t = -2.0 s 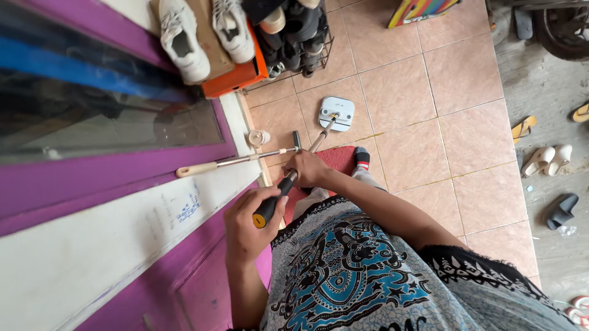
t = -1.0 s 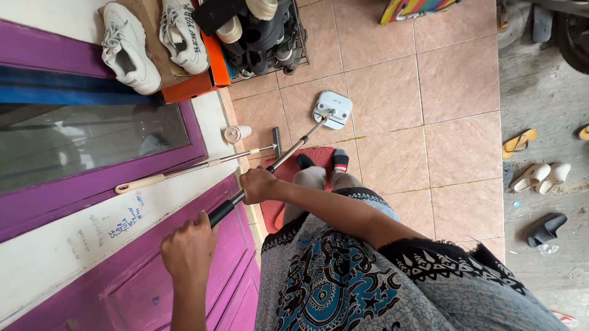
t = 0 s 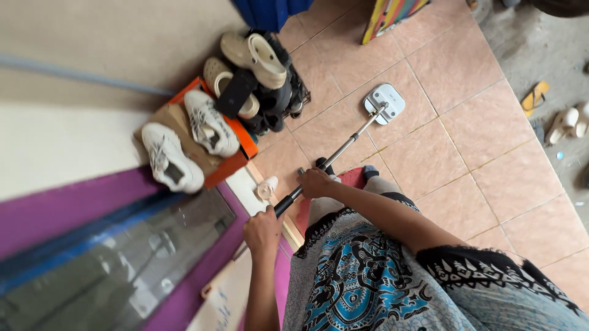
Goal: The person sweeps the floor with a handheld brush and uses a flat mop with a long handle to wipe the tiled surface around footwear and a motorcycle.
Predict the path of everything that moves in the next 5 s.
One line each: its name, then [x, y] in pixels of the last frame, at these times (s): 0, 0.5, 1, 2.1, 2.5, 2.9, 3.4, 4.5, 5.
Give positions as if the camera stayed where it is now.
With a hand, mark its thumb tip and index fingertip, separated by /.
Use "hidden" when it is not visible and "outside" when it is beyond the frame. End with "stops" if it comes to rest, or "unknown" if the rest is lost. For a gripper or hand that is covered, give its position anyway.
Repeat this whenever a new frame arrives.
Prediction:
flat mop with long metal handle: [341, 149] [347, 139] [369, 120] [465, 46] [460, 57] [436, 69] [448, 65] [390, 108] [452, 51]
left hand: [284, 213]/[270, 218] [289, 202]/[279, 203] [296, 178]/[290, 178] [396, 95]/[392, 79] [383, 112]/[377, 98] [343, 134]/[331, 117] [368, 128]/[358, 115] [309, 193]/[299, 174] [373, 119]/[364, 106]
right hand: [306, 191]/[304, 185] [337, 154]/[334, 160] [357, 144]/[350, 152] [446, 138]/[438, 138] [433, 141]/[426, 141] [412, 135]/[404, 135] [425, 140]/[418, 139] [389, 144]/[383, 142] [423, 138]/[418, 138]

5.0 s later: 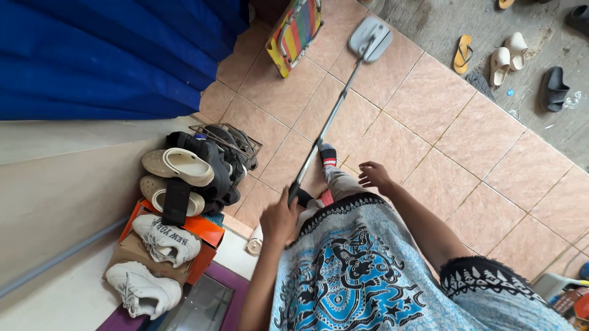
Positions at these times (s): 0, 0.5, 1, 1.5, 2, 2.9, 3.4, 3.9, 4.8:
flat mop with long metal handle: [337, 108] [330, 124] [309, 155] [330, 118] [327, 119] [295, 165] [325, 103] [321, 115] [263, 196]
left hand: [296, 199]/[286, 186] [287, 230]/[276, 215] [276, 267]/[262, 254] [298, 207]/[286, 195] [303, 209]/[292, 194] [265, 258]/[258, 243] [300, 186]/[289, 170] [295, 218]/[281, 203] [232, 305]/[229, 281]
right hand: [362, 168]/[359, 167] [340, 144]/[338, 144] [344, 144]/[343, 146] [363, 161]/[361, 160] [332, 173]/[331, 172] [314, 167]/[312, 168] [357, 147]/[355, 147] [315, 127]/[319, 134] [313, 189]/[315, 185]

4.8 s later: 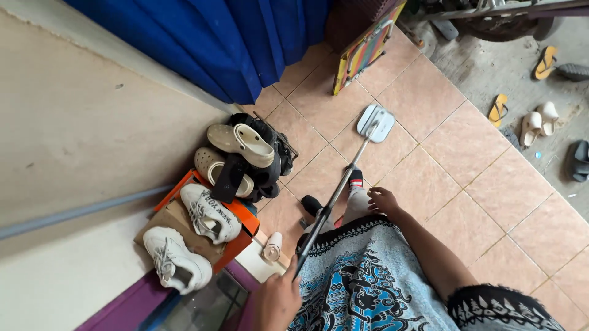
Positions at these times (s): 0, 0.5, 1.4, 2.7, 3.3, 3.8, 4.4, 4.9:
flat mop with long metal handle: [344, 181] [397, 115] [347, 200] [376, 165] [370, 167] [417, 108] [438, 96] [393, 130]
left hand: [299, 282]/[294, 259] [359, 192]/[354, 177] [296, 325]/[305, 285] [331, 254]/[331, 232] [330, 265]/[322, 243] [364, 185]/[356, 171] [382, 181]/[376, 162] [353, 218]/[339, 198]
right hand: [368, 193]/[368, 190] [399, 201]/[399, 196] [318, 256]/[319, 250] [360, 207]/[363, 181] [345, 206]/[337, 186] [393, 169]/[396, 143] [411, 144]/[413, 121] [358, 171]/[356, 167]

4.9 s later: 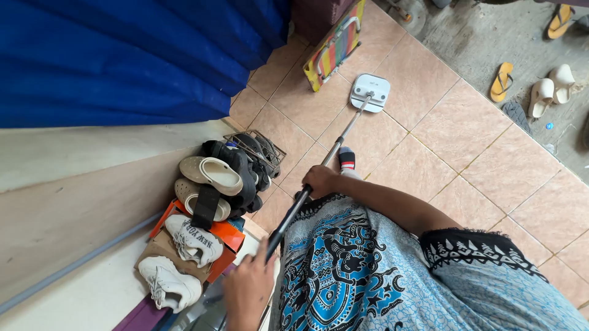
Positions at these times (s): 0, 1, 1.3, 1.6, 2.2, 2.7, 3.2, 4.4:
flat mop with long metal handle: [331, 154] [303, 183] [291, 201] [308, 176] [348, 128] [329, 173] [363, 141] [361, 168]
left hand: [274, 258]/[265, 236] [251, 295]/[248, 268] [233, 321]/[243, 284] [263, 269]/[270, 243] [303, 198]/[312, 180] [284, 262]/[290, 236] [322, 234]/[314, 198] [317, 262]/[324, 231]
right hand: [309, 192]/[308, 188] [297, 206]/[304, 202] [288, 226]/[289, 220] [322, 199]/[322, 181] [381, 206]/[382, 205] [310, 212]/[298, 185] [383, 168]/[396, 139] [368, 166]/[362, 169]

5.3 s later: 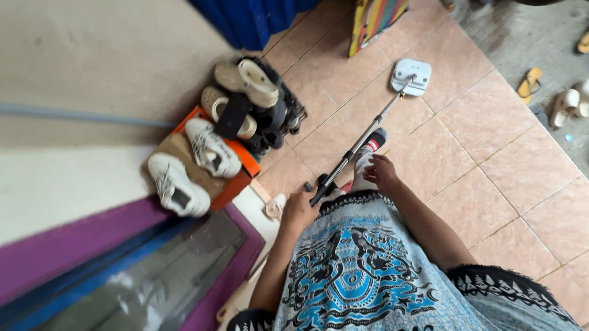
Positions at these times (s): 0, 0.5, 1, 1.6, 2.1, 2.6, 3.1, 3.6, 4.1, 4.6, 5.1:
flat mop with long metal handle: [367, 134] [403, 104] [389, 123] [409, 114] [408, 120] [398, 147] [453, 116] [480, 107] [445, 140] [467, 173] [509, 153]
left hand: [320, 203]/[316, 186] [347, 175]/[347, 156] [315, 186]/[319, 163] [361, 185]/[356, 163] [357, 198]/[366, 178] [322, 207]/[325, 189] [388, 169]/[392, 151] [417, 153]/[422, 137] [397, 191]/[392, 172] [408, 214]/[426, 198] [456, 185]/[456, 168]
right hand: [373, 159]/[371, 155] [404, 183]/[403, 177] [398, 158]/[394, 157] [379, 127]/[373, 132] [388, 130]/[383, 136] [366, 157]/[362, 161] [420, 127]/[415, 132] [445, 116]/[439, 123] [403, 151]/[398, 153] [424, 175]/[423, 178] [457, 160]/[458, 160]

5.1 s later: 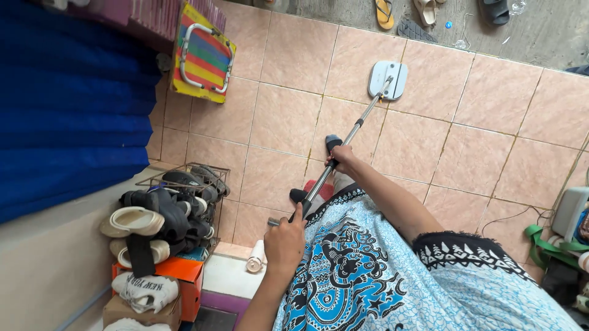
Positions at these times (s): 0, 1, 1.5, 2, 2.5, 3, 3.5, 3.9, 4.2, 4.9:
flat mop with long metal handle: [351, 135] [341, 137] [267, 223] [273, 192] [273, 142] [258, 187] [246, 245] [257, 203] [259, 160] [294, 161]
left hand: [305, 223]/[299, 205] [304, 231]/[293, 213] outside [259, 302]/[255, 284] [268, 214]/[258, 202] [256, 273]/[246, 250] outside/[239, 320] [251, 286]/[242, 265] [250, 222]/[250, 214] [285, 234]/[276, 220]
right hand: [333, 152]/[336, 150] [325, 151]/[326, 151] [261, 235]/[270, 226] [272, 220]/[276, 213] [329, 183]/[327, 178] [302, 189]/[302, 168] [265, 306]/[254, 304] [272, 248]/[265, 246] [308, 190]/[289, 167] [367, 199]/[367, 176]

